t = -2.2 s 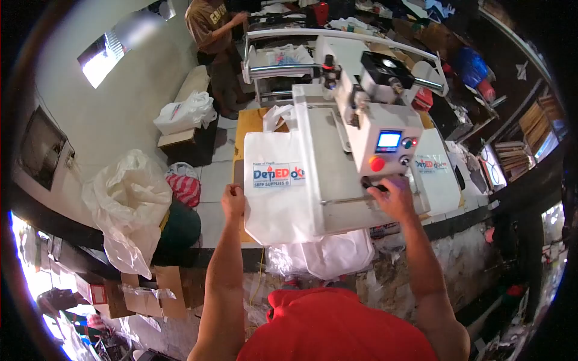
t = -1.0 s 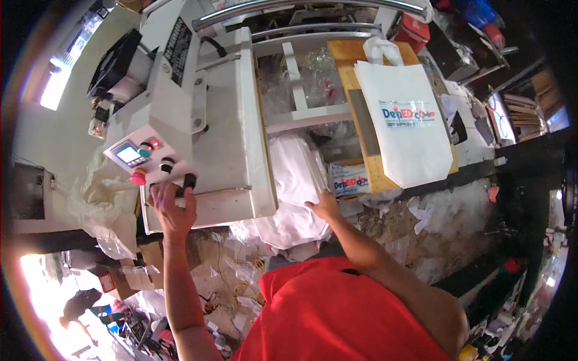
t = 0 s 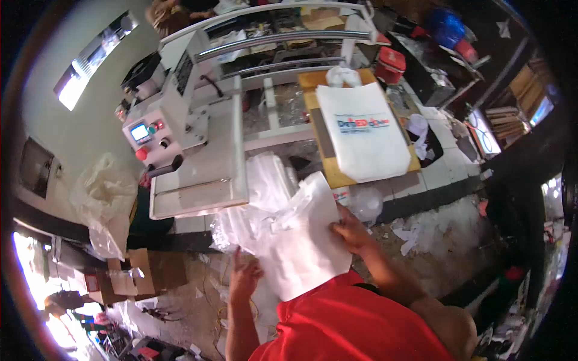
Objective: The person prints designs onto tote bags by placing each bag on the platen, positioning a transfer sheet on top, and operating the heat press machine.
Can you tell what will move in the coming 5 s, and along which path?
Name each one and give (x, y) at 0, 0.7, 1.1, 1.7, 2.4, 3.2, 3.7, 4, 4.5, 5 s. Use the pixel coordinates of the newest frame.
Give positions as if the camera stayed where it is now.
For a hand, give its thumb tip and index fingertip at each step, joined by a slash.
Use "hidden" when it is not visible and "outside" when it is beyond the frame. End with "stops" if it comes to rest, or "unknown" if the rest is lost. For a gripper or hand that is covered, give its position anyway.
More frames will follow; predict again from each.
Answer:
white tote bag: (303, 239) (387, 51) (361, 131) stops
DepED logo transfer sheet: hidden hidden hidden hidden (316, 192) (316, 192) (315, 184) (317, 190) (374, 199) (364, 122)
left hand: (253, 256)/(244, 246) (343, 72)/(341, 60) (340, 148)/(337, 135) (331, 152)/(325, 141) (306, 300)/(302, 299) (318, 270)/(315, 267) (322, 270)/(318, 268) (321, 255)/(314, 250) (344, 199)/(341, 201) (338, 121)/(330, 118)
right hand: (329, 227)/(324, 207) (447, 75)/(447, 64) (399, 137)/(398, 130) (422, 150)/(423, 148) (322, 194)/(320, 187) (321, 189)/(319, 182) (353, 186)/(349, 177) (338, 191)/(336, 186) (392, 185)/(383, 173) (394, 121)/(396, 113)

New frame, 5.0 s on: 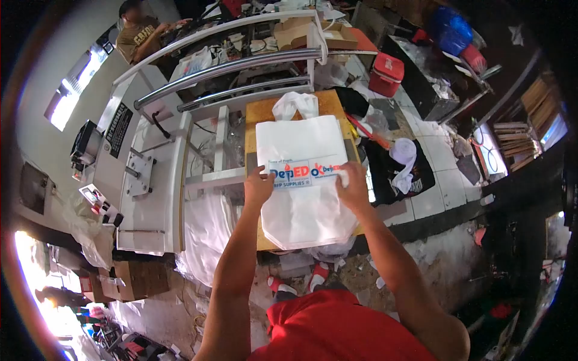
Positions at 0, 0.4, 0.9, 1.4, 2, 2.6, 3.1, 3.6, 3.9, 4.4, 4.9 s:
white heat press head with control panel: (134, 170) (134, 170) (134, 170) (134, 170) (134, 170) (125, 178) (126, 172) (163, 156) (203, 154) (283, 151) (305, 141)
left hand: (270, 173)/(264, 168) (277, 191)/(275, 181) (277, 191)/(274, 182) (275, 189)/(272, 180) (121, 213)/(113, 209) (119, 213)/(116, 216) (120, 213)/(118, 216) (162, 210)/(158, 210) (220, 212)/(213, 216) (287, 229)/(287, 216) (174, 263)/(172, 258)
right hand: (339, 174)/(343, 164) (333, 184)/(336, 172) (333, 184)/(337, 173) (333, 184)/(335, 173) (333, 183)/(341, 165) (334, 182)/(340, 167) (334, 183)/(340, 167) (334, 183)/(342, 166) (336, 183)/(346, 165) (298, 229)/(297, 205) (293, 213)/(312, 201)

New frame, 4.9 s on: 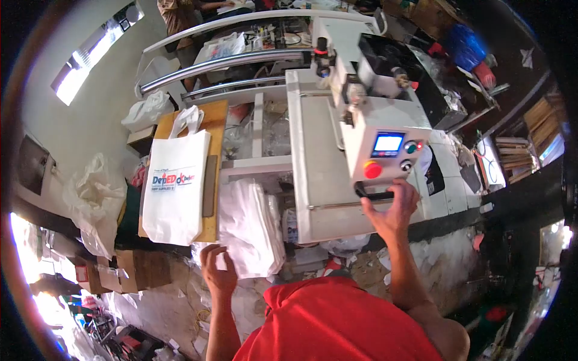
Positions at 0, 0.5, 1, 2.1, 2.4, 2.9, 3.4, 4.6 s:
white heat press head with control panel: (370, 135) (347, 131) (347, 140) stops
white tote bag: hidden hidden hidden hidden hidden hidden (237, 237) (247, 246)
left hand: (225, 253)/(224, 247) (147, 217)/(138, 212) (152, 213)/(151, 215) unknown
right hand: (368, 198)/(390, 187) (372, 197)/(388, 185) (376, 193)/(394, 178) (334, 218)/(365, 202) (265, 261)/(270, 249) (275, 279)/(271, 271) (252, 248)/(269, 245) (258, 277)/(262, 264)

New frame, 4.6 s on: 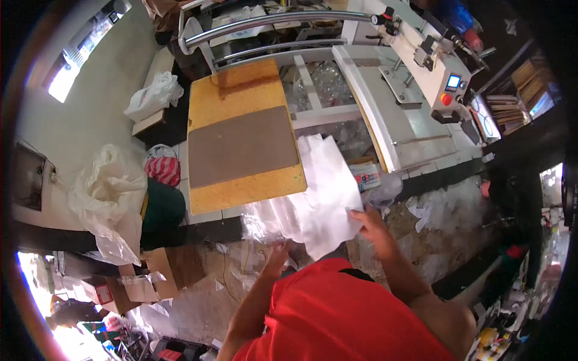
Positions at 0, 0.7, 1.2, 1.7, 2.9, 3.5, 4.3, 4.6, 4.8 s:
white tote bag: (323, 197) (135, 71) (239, 146) (242, 151) stops
DepED logo transfer sheet: hidden hidden hidden hidden hidden (353, 175) (357, 169) (356, 205) (318, 204)
left hand: (289, 245)/(286, 241) (47, 162)/(29, 156) (200, 184)/(194, 171) (204, 192)/(198, 179) (183, 213)/(180, 208) (252, 305)/(251, 305) (284, 272)/(279, 271) (323, 230)/(318, 214) (291, 208)/(287, 192)

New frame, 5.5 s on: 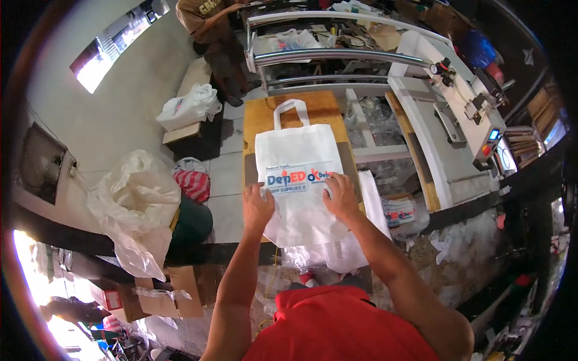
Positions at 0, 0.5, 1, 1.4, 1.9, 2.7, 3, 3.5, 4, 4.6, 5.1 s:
white heat press head with control panel: (456, 122) (456, 122) (456, 122) (456, 122) (456, 115) (375, 137) (327, 142) (293, 146) stops
stack of printed white tote bags: hidden hidden hidden hidden hidden (449, 158) (449, 158) (449, 158) (449, 158) (447, 159) (449, 203)
white tote bag: hidden hidden hidden hidden hidden (449, 158) (449, 158) (449, 158) (449, 158) (447, 159) (449, 203)
DepED logo transfer sheet: hidden hidden hidden hidden hidden (448, 153) (448, 153) (448, 153) (448, 153) (447, 154) (449, 203)
left hand: (268, 191)/(263, 181) (271, 199)/(269, 188) (271, 199)/(269, 189) (262, 198)/(258, 186) (257, 197)/(255, 190) (243, 204)/(241, 199) (233, 254)/(232, 249) (291, 302)/(290, 303) (435, 221)/(429, 222) (462, 216)/(448, 216) (438, 241)/(426, 234)
right hand: (326, 190)/(328, 178) (326, 190)/(328, 179) (326, 190)/(328, 179) (411, 171)/(417, 165) (471, 164)/(479, 157) (384, 187)/(397, 182) (347, 194)/(348, 186) (420, 200)/(418, 195) (476, 192)/(479, 188) (467, 179)/(463, 179) (455, 252)/(449, 255)

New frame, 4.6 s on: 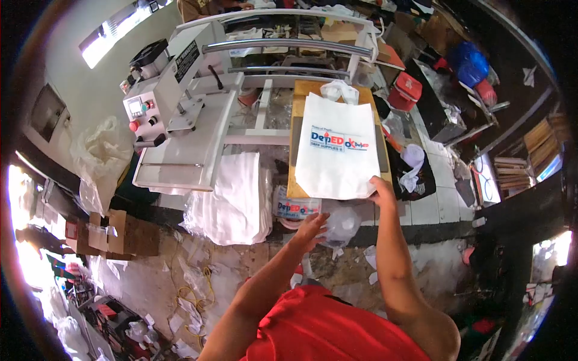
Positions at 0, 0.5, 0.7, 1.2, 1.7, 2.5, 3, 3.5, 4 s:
stack of printed white tote bags: (337, 147) (298, 187) (227, 269) outside hidden hidden hidden hidden hidden
white tote bag: (337, 147) (298, 187) (227, 269) outside hidden hidden hidden hidden hidden
DepED logo transfer sheet: (339, 142) (297, 187) (230, 265) outside hidden hidden hidden hidden hidden
left hand: (325, 210)/(322, 212) (272, 226)/(262, 215) (209, 303)/(196, 285) unknown
right hand: (369, 176)/(368, 177) (316, 255)/(310, 258) (327, 271)/(330, 272) (267, 297)/(269, 293) (273, 302)/(273, 297) (272, 299)/(273, 295) (276, 307)/(278, 304) (269, 238)/(277, 236) (257, 204)/(263, 204)

